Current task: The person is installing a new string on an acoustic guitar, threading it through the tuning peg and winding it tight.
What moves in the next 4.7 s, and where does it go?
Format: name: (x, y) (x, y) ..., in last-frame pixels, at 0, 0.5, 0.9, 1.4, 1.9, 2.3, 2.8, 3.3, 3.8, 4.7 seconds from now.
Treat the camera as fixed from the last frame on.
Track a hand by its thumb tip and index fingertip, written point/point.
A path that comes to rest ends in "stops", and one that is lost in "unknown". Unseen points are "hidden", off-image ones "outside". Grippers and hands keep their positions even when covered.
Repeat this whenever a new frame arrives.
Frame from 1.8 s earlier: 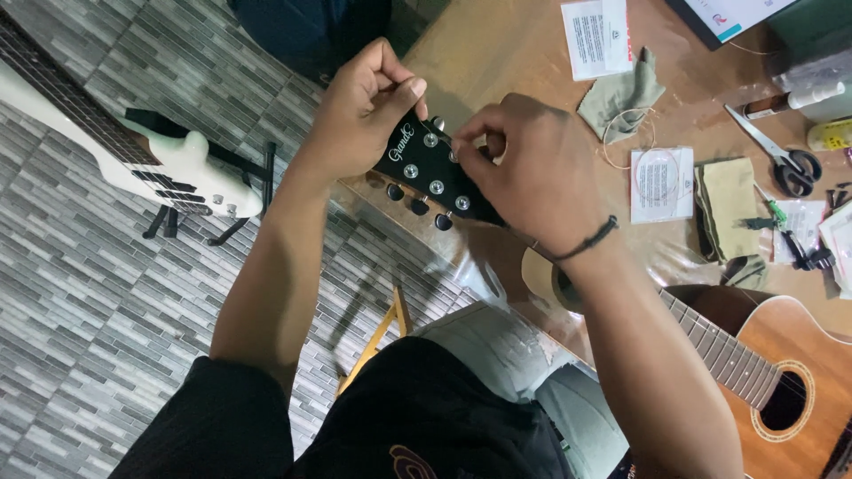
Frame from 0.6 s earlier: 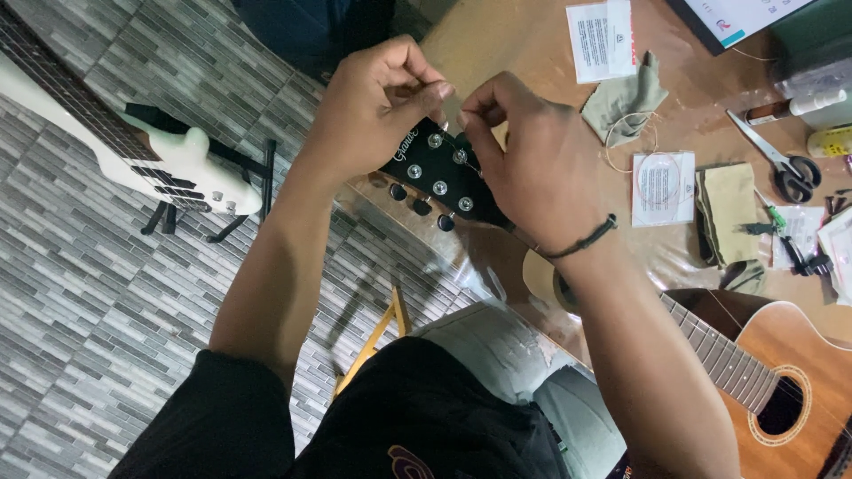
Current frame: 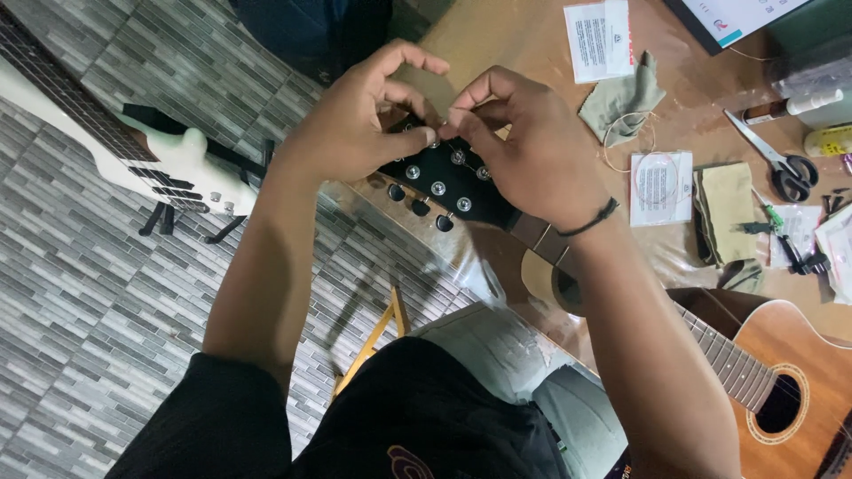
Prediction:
thin metal guitar string: (443, 130) (444, 137) (449, 142) (447, 144) (444, 148) (446, 144) (445, 138) (448, 150) (440, 136) (457, 139)
left hand: (432, 135)/(444, 71) (449, 144)/(437, 80) (444, 139)/(450, 95) (447, 138)/(445, 117) (430, 144)/(426, 113) (427, 143)/(412, 142) (434, 135)/(403, 81) (456, 167)/(426, 157) (416, 85)/(410, 96) (464, 132)/(460, 132)
right hand: (460, 112)/(457, 116) (443, 142)/(463, 100) (460, 148)/(464, 107) (464, 149)/(467, 113) (458, 131)/(453, 121) (463, 128)/(453, 125) (463, 136)/(450, 124) (466, 143)/(454, 117) (463, 146)/(459, 150) (469, 153)/(473, 136)

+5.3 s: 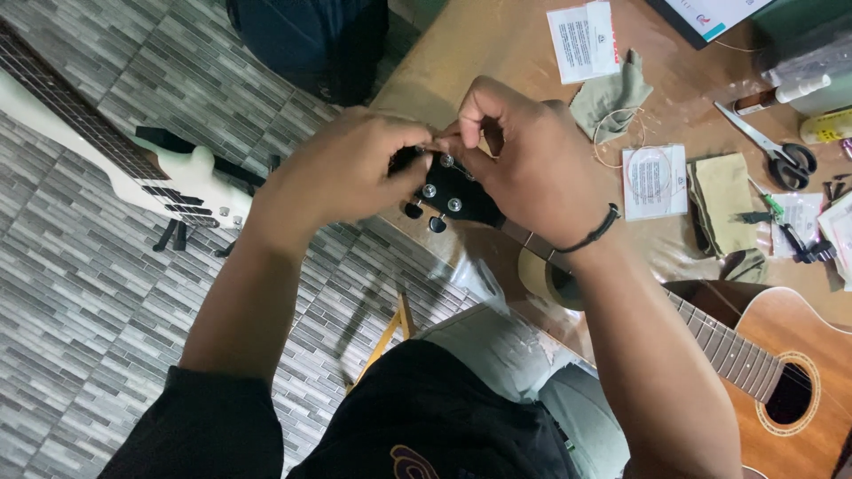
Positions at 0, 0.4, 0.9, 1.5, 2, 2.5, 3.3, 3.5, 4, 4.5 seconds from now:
thin metal guitar string: (434, 145) (444, 146) (448, 145) (442, 156) (438, 160) (456, 168) (454, 189) (449, 182) (443, 162) (446, 159)
left hand: (428, 166)/(415, 179) (456, 178)/(421, 131) (444, 145)/(426, 159) (411, 156)/(412, 154) (402, 137)/(397, 144) (430, 129)/(422, 137) (437, 141)/(435, 148) (434, 139)/(434, 146) (419, 150)/(418, 158) (419, 150)/(415, 158)
right hand: (446, 139)/(483, 142) (456, 134)/(489, 142) (460, 131)/(492, 139) (468, 133)/(503, 142) (467, 163)/(467, 164) (484, 200)/(476, 182) (531, 178)/(523, 184) (464, 119)/(448, 109) (438, 123)/(427, 127) (440, 124)/(429, 123)

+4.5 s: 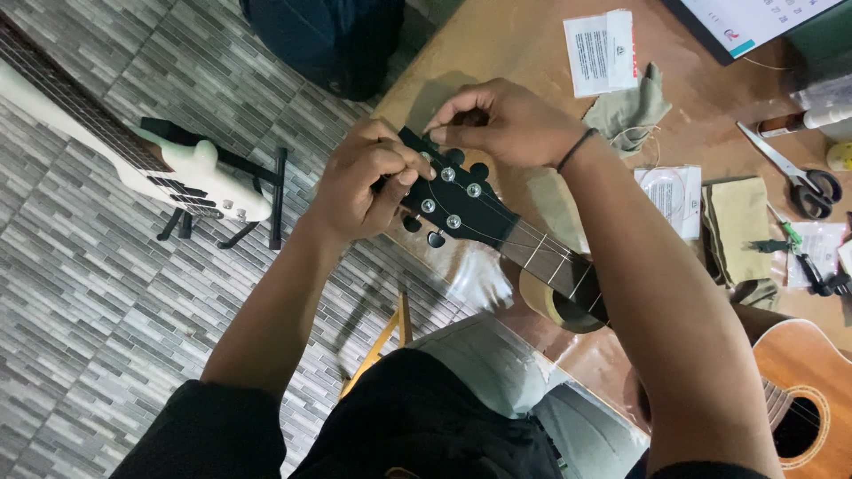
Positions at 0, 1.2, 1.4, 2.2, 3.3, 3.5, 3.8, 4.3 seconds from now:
left hand: (409, 170)/(406, 176) (412, 181)/(411, 187) (423, 188)/(416, 195) (427, 204)/(416, 212) (430, 206)/(422, 215) (430, 205)/(419, 213) (441, 213)/(419, 215) (456, 233)/(450, 202)
right hand: (436, 138)/(426, 136) (436, 108)/(424, 133) (435, 115)/(425, 136) (443, 97)/(435, 149) (446, 90)/(422, 140) (446, 89)/(441, 156) (439, 92)/(440, 154) (443, 98)/(428, 143)

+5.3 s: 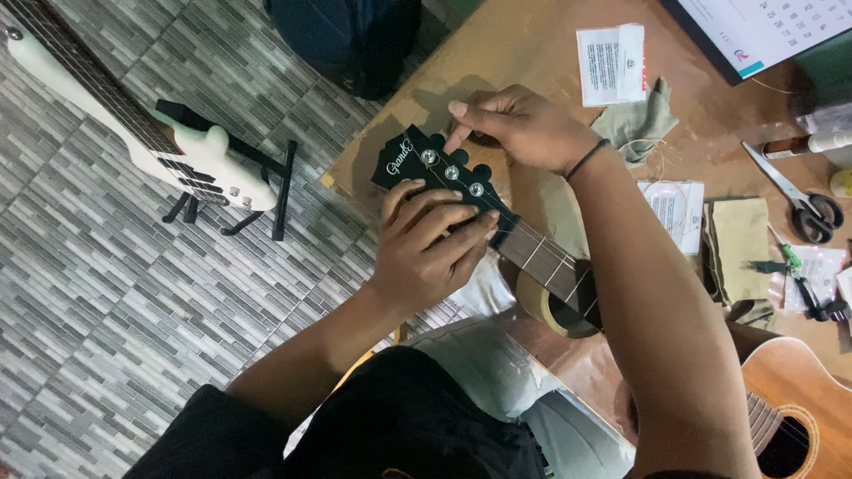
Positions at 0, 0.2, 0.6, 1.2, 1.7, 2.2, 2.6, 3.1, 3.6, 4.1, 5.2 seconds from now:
thin metal guitar string: (446, 181) (446, 180) (445, 180) (445, 178) (446, 178) (459, 164) (470, 156) stops
guitar tuning peg knob: (438, 140) (438, 139) (437, 138) (440, 138) (441, 138) (450, 121) (459, 113) stops
left hand: (490, 225)/(495, 217) (490, 226)/(496, 218) (487, 232)/(492, 217) (488, 226)/(494, 215) (488, 227)/(493, 217) (493, 207)/(502, 194) (503, 205)/(510, 193) (514, 211)/(518, 202) stops
right hand: (450, 110)/(444, 148) (446, 102)/(442, 145) (443, 139)/(429, 129) (434, 118)/(442, 148) (445, 128)/(433, 133) (442, 114)/(439, 131) (454, 108)/(450, 115) (462, 117)/(451, 109) (465, 85)/(465, 127) (466, 101)/(461, 123) (471, 77)/(456, 111)

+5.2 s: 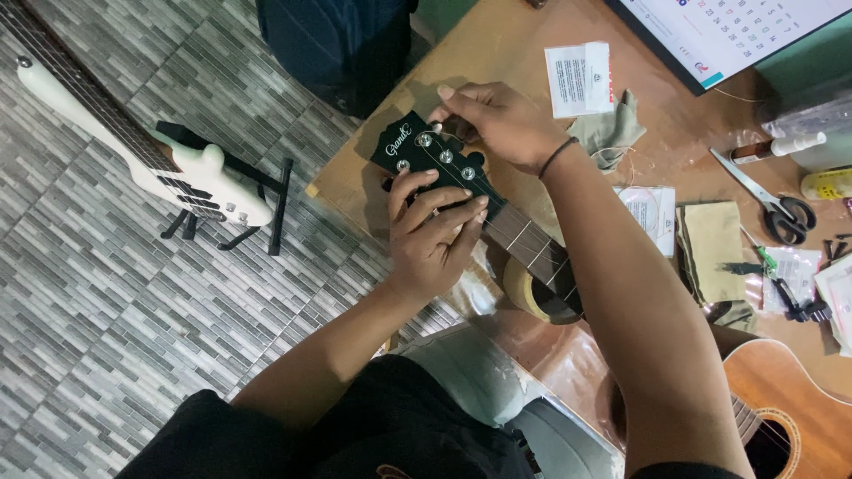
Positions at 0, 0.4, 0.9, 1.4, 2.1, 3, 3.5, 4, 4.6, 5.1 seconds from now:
thin metal guitar string: (441, 165) (441, 165) (440, 164) (440, 164) (439, 158) (439, 157) (439, 157) (434, 149) (427, 152) (428, 146)
right hand: (441, 91)/(430, 123) (448, 86)/(442, 137) (445, 80)/(431, 130) (432, 103)/(442, 141) (437, 137)/(439, 145) (436, 121)/(439, 140) (445, 113)/(431, 124) (433, 120)/(439, 142) (437, 138)/(444, 135) (433, 108)/(449, 112)

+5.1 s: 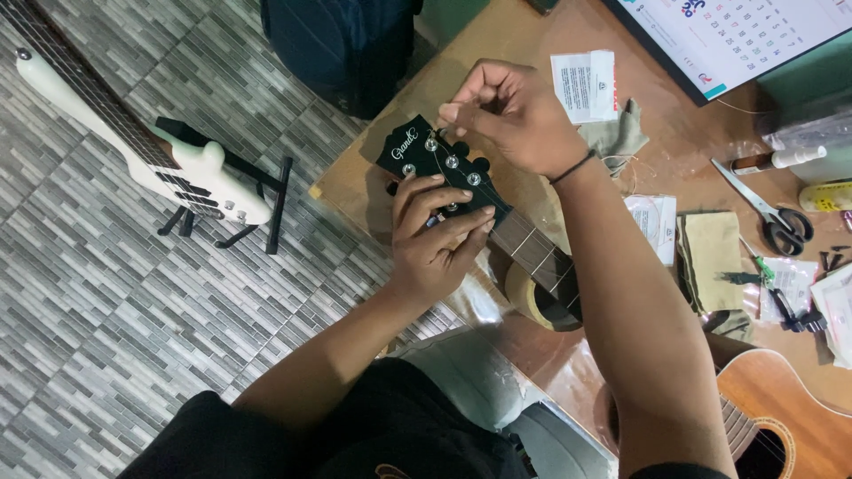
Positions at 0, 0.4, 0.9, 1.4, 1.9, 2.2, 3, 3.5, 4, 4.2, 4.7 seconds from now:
thin metal guitar string: (437, 150) (435, 146) (440, 139) (440, 137) (435, 152) (435, 150) (444, 131) (444, 130) (442, 133) (436, 136) (432, 140)
left hand: (488, 219)/(490, 211) (488, 220)/(479, 197) (480, 200)/(453, 158) (471, 204)/(467, 152) (428, 138)/(420, 134) (427, 134)/(419, 140) (420, 138)/(417, 141) (417, 146)/(407, 146) (420, 142)/(412, 112) (420, 130)/(419, 124) (405, 121)/(398, 119)
right hand: (443, 113)/(458, 117) (442, 111)/(466, 116) (437, 115)/(460, 122) (443, 102)/(466, 111) (443, 108)/(460, 111) (436, 129)/(449, 103) (447, 112)/(454, 118) (456, 114)/(456, 118) (451, 122)/(454, 128) (453, 120)/(458, 124) (444, 132)/(443, 134)

